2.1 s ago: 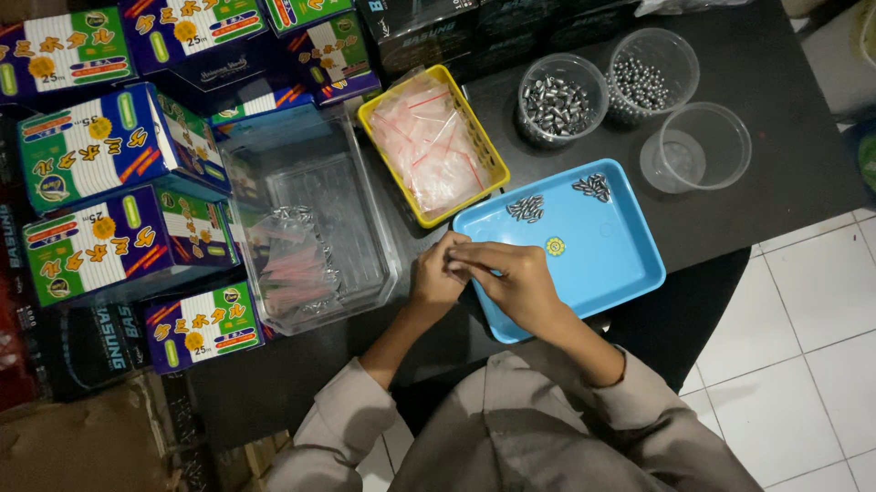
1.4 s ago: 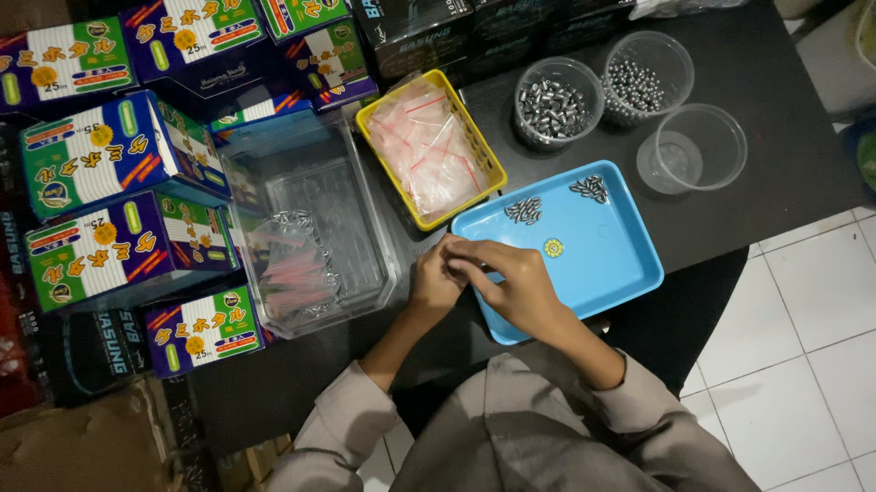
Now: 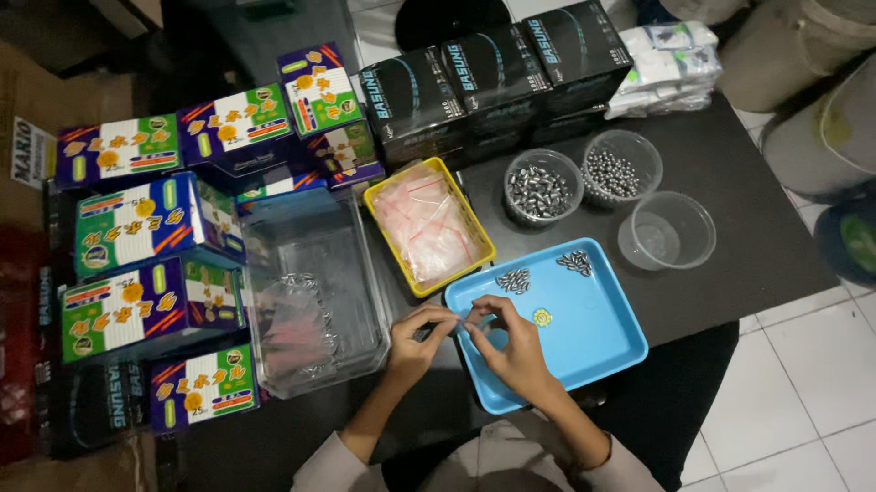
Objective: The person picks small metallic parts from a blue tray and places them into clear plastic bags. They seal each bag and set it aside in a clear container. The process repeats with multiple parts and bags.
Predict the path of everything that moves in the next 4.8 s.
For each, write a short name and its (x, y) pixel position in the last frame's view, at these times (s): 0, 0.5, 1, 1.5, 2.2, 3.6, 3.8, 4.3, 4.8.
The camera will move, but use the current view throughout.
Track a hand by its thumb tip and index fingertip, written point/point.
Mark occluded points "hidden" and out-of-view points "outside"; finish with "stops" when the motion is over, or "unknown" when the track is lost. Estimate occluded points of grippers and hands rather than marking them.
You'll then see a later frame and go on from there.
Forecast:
left hand: (455, 318)/(458, 317) (458, 320)/(457, 322) (454, 317)/(461, 319) (455, 319)/(454, 335) (451, 323)/(452, 326) (455, 316)/(455, 320) (456, 317)/(456, 320) (451, 324)/(454, 326) (454, 323)/(458, 327)
right hand: (469, 326)/(476, 304) (462, 326)/(476, 316) (467, 325)/(473, 315) (462, 330)/(467, 332) (457, 335)/(471, 321) (459, 330)/(484, 318) (460, 326)/(486, 319) (463, 330)/(480, 328) (469, 324)/(478, 330)

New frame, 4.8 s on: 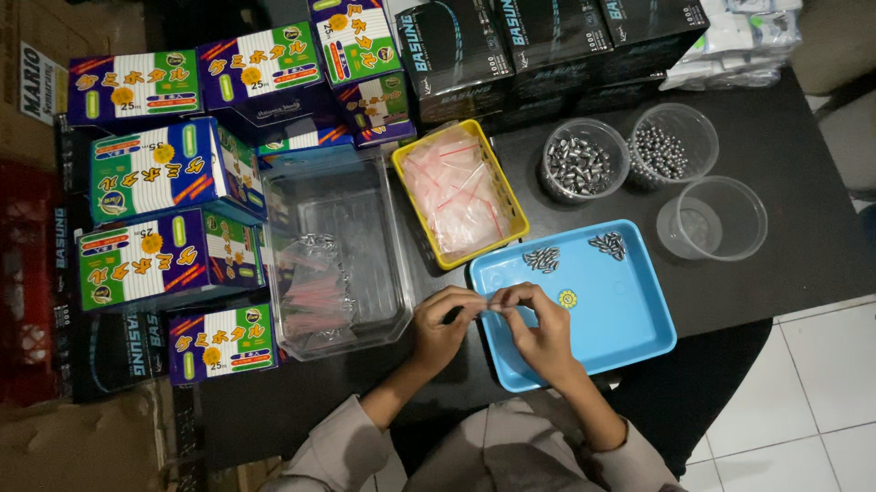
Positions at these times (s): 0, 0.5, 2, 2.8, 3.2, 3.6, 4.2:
small clear zip bag: (487, 306) (485, 310) (319, 217) hidden hidden hidden hidden
small clear zip bag: hidden hidden hidden hidden hidden (464, 208) (567, 304)
left hand: (482, 299)/(485, 304) (482, 302)/(482, 313) (300, 269)/(308, 271) (325, 273)/(332, 283) (462, 293)/(459, 268) (457, 243)/(461, 213) (565, 306)/(563, 300)
right hand: (497, 301)/(507, 308) (493, 303)/(508, 321) (325, 203)/(323, 202) (413, 220)/(387, 203) (462, 226)/(460, 185) (474, 211)/(473, 202) (575, 295)/(573, 271)

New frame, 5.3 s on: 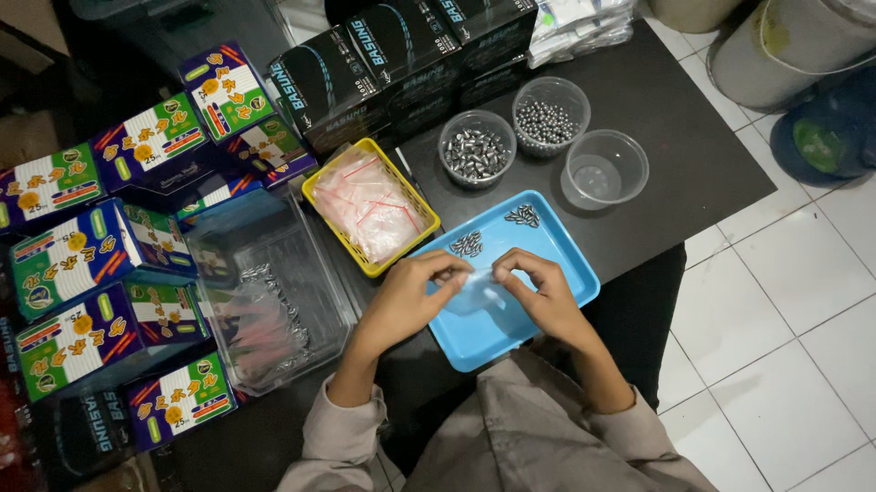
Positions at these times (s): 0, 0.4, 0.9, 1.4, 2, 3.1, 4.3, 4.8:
small clear zip bag: (480, 290) (473, 286) (492, 302) (485, 303) (483, 304) (463, 298) (454, 283) (439, 276)
left hand: (463, 281)/(473, 272) (448, 264)/(454, 264) (473, 303)/(468, 267) (505, 319)/(488, 298) (502, 301)/(473, 290) (474, 298)/(458, 286) (469, 287)/(465, 265) (456, 271)/(449, 255)
right hand: (494, 272)/(492, 283) (493, 278)/(488, 279) (482, 293)/(489, 290) (486, 296)/(495, 295) (488, 297)/(485, 295) (461, 311)/(467, 306) (499, 260)/(485, 251) (462, 260)/(458, 241)

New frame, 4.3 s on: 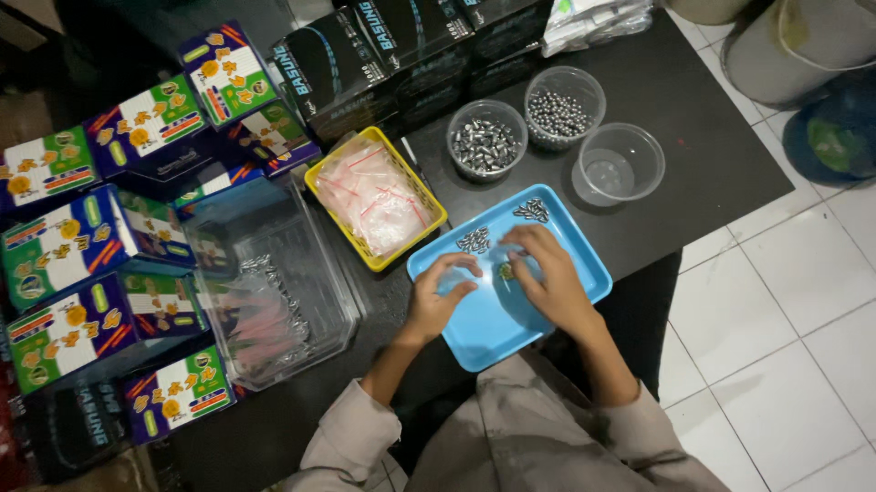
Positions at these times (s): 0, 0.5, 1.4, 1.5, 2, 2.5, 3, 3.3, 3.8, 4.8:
small clear zip bag: (463, 277) (447, 270) (438, 270) (435, 270) (425, 267) (428, 267) (414, 266) (414, 258) (417, 262) (434, 268)
bunch of small metal sinkers: (474, 242) (470, 239) (463, 278) (465, 300) (467, 337) stops
left hand: (479, 282)/(475, 259) (465, 266)/(458, 249) (448, 262)/(445, 244) (446, 261)/(442, 245) (425, 258)/(433, 245) (429, 259)/(437, 244) (401, 260)/(415, 244) (405, 256)/(417, 239) (407, 257)/(421, 243) (452, 265)/(444, 248)
right hand: (511, 255)/(496, 245) (470, 253)/(466, 234) (463, 296)/(449, 294) (473, 304)/(458, 302) (489, 278)/(466, 251) (538, 288)/(507, 258) (490, 297)/(463, 275) (458, 278)/(433, 256) (479, 357)/(466, 342) (474, 336)/(463, 332)

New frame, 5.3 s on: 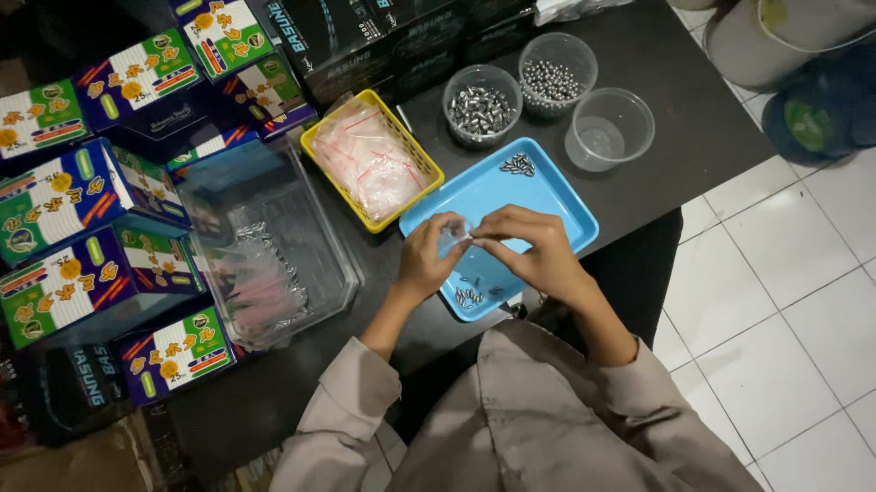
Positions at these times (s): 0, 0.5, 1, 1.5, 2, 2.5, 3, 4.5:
left hand: (471, 239)/(461, 218) (471, 245)/(463, 222) (474, 248)/(466, 223) (479, 248)/(471, 225) (487, 251)/(475, 229) (490, 252)/(476, 230) (461, 235)/(451, 222) (482, 251)/(470, 232)
right hand: (475, 241)/(471, 238) (475, 244)/(464, 240) (472, 241)/(459, 236) (489, 249)/(469, 249) (486, 245)/(484, 250) (480, 252)/(478, 242) (503, 297)/(472, 271) (482, 242)/(478, 246)

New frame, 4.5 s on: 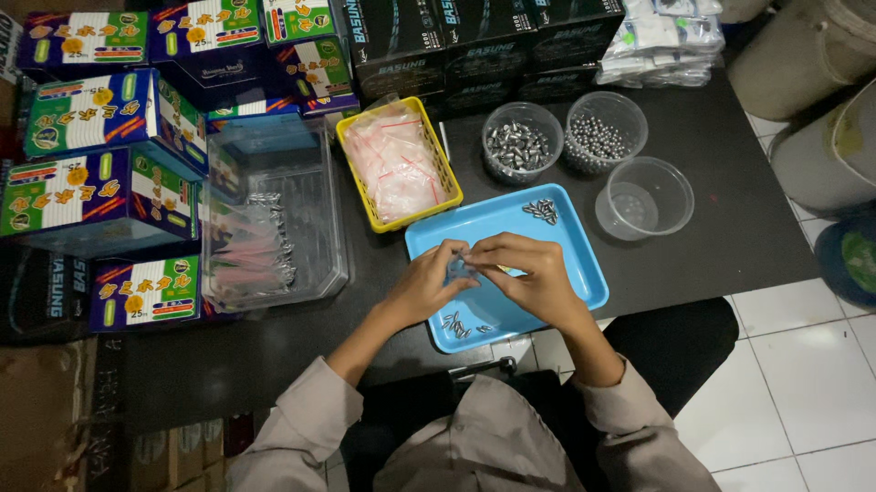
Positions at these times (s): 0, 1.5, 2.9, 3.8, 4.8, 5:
small clear zip bag: (460, 268) (460, 263) (439, 247) (443, 252) (455, 266) (456, 266)
bunch of small metal sinkers: (456, 325) (456, 325) (453, 333) (466, 313) (464, 257) (463, 257)
left hand: (474, 277)/(467, 254) (474, 276)/(467, 255) (448, 239)/(444, 238) (468, 256)/(450, 236) (479, 276)/(462, 249) (477, 274)/(460, 249)
right hand: (472, 262)/(466, 264) (475, 263)/(468, 259) (464, 341)/(443, 335) (463, 321)/(457, 319) (473, 256)/(463, 249) (474, 252)/(463, 244)

